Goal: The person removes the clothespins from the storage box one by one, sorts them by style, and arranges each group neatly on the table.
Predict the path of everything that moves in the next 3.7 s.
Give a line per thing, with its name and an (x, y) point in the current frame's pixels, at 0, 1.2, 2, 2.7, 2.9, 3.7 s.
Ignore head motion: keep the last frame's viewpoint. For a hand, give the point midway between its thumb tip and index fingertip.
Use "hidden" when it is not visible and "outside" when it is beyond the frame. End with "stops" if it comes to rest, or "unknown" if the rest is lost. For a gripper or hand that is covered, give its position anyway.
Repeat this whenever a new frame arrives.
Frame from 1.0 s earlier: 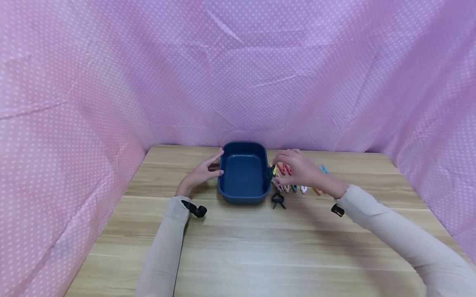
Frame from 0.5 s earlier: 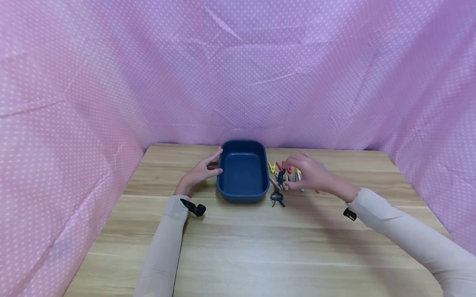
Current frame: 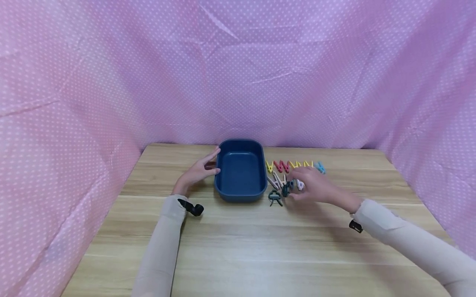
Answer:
right hand: (288, 189) (296, 199) (293, 203) (291, 205) (290, 205) (285, 195)

